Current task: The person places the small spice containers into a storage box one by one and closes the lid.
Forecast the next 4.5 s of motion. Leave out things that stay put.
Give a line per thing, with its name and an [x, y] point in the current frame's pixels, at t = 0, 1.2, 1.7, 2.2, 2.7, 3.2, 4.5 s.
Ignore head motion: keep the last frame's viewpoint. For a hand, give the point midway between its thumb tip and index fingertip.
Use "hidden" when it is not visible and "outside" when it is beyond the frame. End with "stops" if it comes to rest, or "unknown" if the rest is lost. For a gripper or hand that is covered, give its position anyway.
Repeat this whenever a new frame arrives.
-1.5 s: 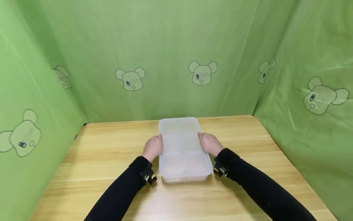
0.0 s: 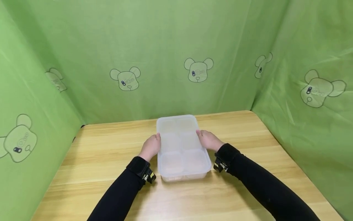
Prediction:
left hand: [168, 135] [169, 165] [169, 165] [164, 163] [159, 156] [155, 144] [159, 129]
right hand: [206, 131] [200, 118] [202, 117] [207, 119] [215, 123] [223, 130] [226, 149]

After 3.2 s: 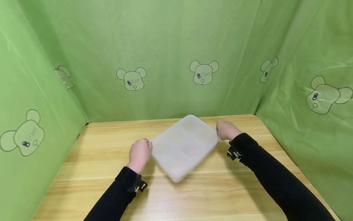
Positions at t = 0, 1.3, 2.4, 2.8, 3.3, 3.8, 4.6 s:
left hand: [159, 145] [163, 129] [161, 140] [160, 141] [160, 140] stops
right hand: [227, 132] [230, 152] [223, 137] stops

